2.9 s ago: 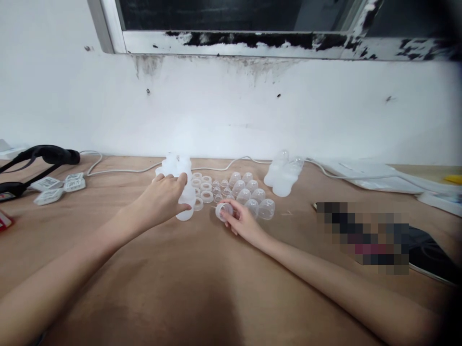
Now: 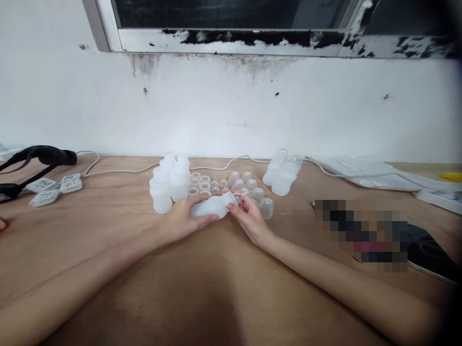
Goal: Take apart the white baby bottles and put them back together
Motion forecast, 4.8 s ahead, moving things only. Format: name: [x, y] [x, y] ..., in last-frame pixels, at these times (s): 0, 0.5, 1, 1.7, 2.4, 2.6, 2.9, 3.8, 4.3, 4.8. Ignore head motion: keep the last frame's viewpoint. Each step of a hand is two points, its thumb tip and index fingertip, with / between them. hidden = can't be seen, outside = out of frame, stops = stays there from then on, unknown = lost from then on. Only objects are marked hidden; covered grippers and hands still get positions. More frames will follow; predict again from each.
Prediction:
clear screw ring with nipple: [232, 201] [232, 207] [233, 204] [231, 198] [230, 203] [231, 201] [234, 205] [231, 204] [234, 213] [221, 199]
left hand: [217, 213]/[215, 198] [217, 219]/[214, 204] [216, 212]/[214, 210] [210, 201]/[212, 210] [214, 215]/[209, 199] [214, 215]/[209, 201] [215, 219]/[210, 200] [213, 214]/[211, 206] [214, 226]/[214, 208] [207, 221]/[198, 206]
right hand: [228, 204]/[228, 194] [227, 201]/[226, 200] [228, 201]/[222, 199] [230, 204]/[224, 190] [228, 198]/[230, 210] [228, 201]/[223, 190] [230, 200]/[233, 208] [229, 203]/[222, 191] [223, 197]/[228, 209] [257, 195]/[257, 192]

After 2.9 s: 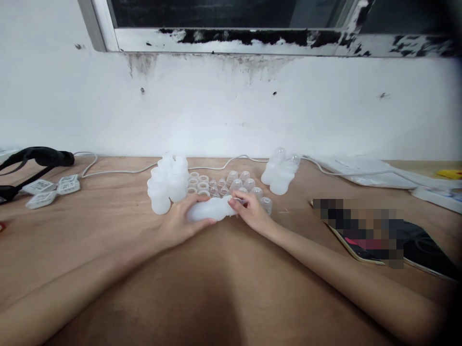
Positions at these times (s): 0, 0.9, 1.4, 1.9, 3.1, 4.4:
white baby bottle body: [208, 210] [207, 212] [214, 215] [202, 211] [198, 211] [274, 182]
clear screw ring with nipple: [232, 205] [229, 203] [233, 213] [219, 199] [213, 199] [305, 158]
clear dome cap: [265, 206] [265, 206] [265, 206] [265, 206] [231, 199] [315, 155]
left hand: [214, 218]/[208, 200] [211, 214]/[209, 206] [213, 225]/[212, 208] [205, 220]/[197, 206] [201, 215]/[197, 205] [204, 212]/[211, 214]
right hand: [228, 200]/[232, 207] [227, 203]/[220, 191] [221, 197]/[226, 209] [256, 194]/[255, 192] [235, 201]/[236, 194] [294, 167]/[297, 153]

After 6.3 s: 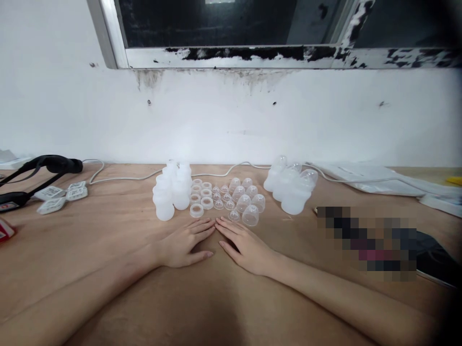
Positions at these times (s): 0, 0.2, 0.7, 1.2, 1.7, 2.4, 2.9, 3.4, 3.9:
clear screw ring: [196, 210] [196, 210] [204, 218] [208, 220] [208, 212] [213, 215] [216, 219] [220, 216] [220, 220]
clear silicone nipple: [235, 215] [235, 215] [233, 214] [224, 219] [224, 221] [225, 212] [222, 217] stops
left hand: [211, 257]/[218, 226] [210, 255]/[217, 227] [204, 234]/[210, 220] [214, 223]/[212, 212] [211, 219]/[209, 205] [213, 223]/[210, 211] [215, 227]/[216, 214] [218, 226]/[215, 212] [216, 221]/[218, 214]
right hand: [222, 242]/[214, 224] [225, 240]/[221, 232] [233, 217]/[233, 209] [221, 223]/[221, 217] [224, 225]/[221, 219] [227, 215]/[220, 208] [222, 221]/[219, 215] [223, 216]/[220, 204] [220, 218]/[217, 214]

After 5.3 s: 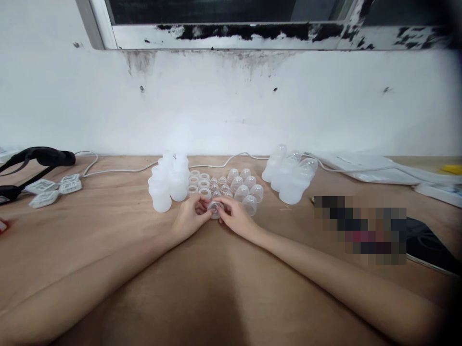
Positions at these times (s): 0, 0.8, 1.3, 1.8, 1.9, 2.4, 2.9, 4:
white baby bottle body: [160, 195] [174, 201] [202, 200] [202, 198] [204, 198] [202, 208] [201, 203] [202, 200]
clear screw ring: [214, 210] [217, 202] [218, 202] [231, 192] [232, 192] [226, 200] stops
clear silicone nipple: [216, 207] [217, 197] [219, 197] [235, 189] [236, 189] [233, 199] stops
left hand: [214, 211]/[211, 205] [183, 214]/[173, 204] [206, 214]/[200, 201] [205, 213]/[199, 192] [206, 213]/[200, 195] [194, 200]/[203, 211] [197, 200]/[202, 201] [202, 212]/[203, 191]
right hand: [217, 208]/[209, 203] [220, 196]/[217, 194] [221, 196]/[218, 192] [230, 195]/[235, 183] [230, 195]/[235, 186] [226, 211]/[218, 194] [224, 209]/[217, 190] [226, 196]/[220, 187]

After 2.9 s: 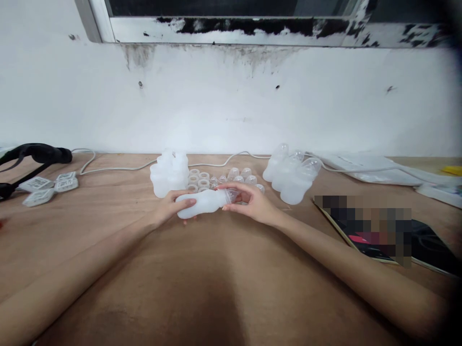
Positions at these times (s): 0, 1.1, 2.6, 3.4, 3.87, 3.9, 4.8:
clear dome cap: [252, 205] [252, 205] hidden [224, 220] [217, 225] [217, 225] [232, 198]
clear screw ring: [224, 197] [227, 197] [221, 203] [209, 188] [209, 188] [209, 188] [223, 200]
clear silicone nipple: [232, 196] [234, 196] [229, 202] [215, 184] [215, 183] [215, 183] [231, 198]
left hand: [197, 199]/[202, 201] [202, 212]/[204, 190] [209, 221]/[207, 200] [201, 206]/[197, 192] [201, 205]/[198, 193] [201, 205]/[198, 193] [206, 217]/[205, 195]
right hand: [225, 209]/[218, 189] [227, 196]/[221, 186] [218, 210]/[218, 200] [221, 223]/[218, 214] [213, 228]/[209, 216] [213, 228]/[209, 216] [231, 197]/[227, 189]

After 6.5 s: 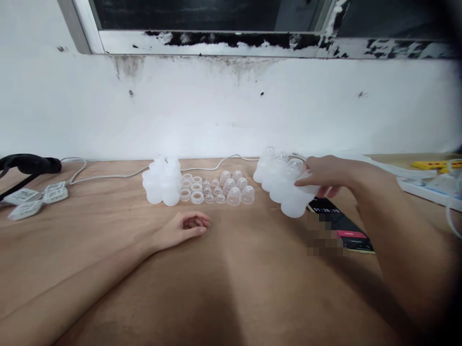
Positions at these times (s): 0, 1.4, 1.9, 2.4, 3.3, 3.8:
clear screw ring: [197, 197] [197, 197] [197, 197] [199, 197] [198, 215] [197, 205]
clear silicone nipple: [209, 198] [209, 198] [209, 198] [210, 198] [212, 212] [211, 209]
right hand: [293, 184]/[301, 178] [210, 228]/[206, 211] [211, 222]/[208, 204] [211, 197]/[209, 194] [212, 216]/[211, 210] [210, 215]/[208, 209]

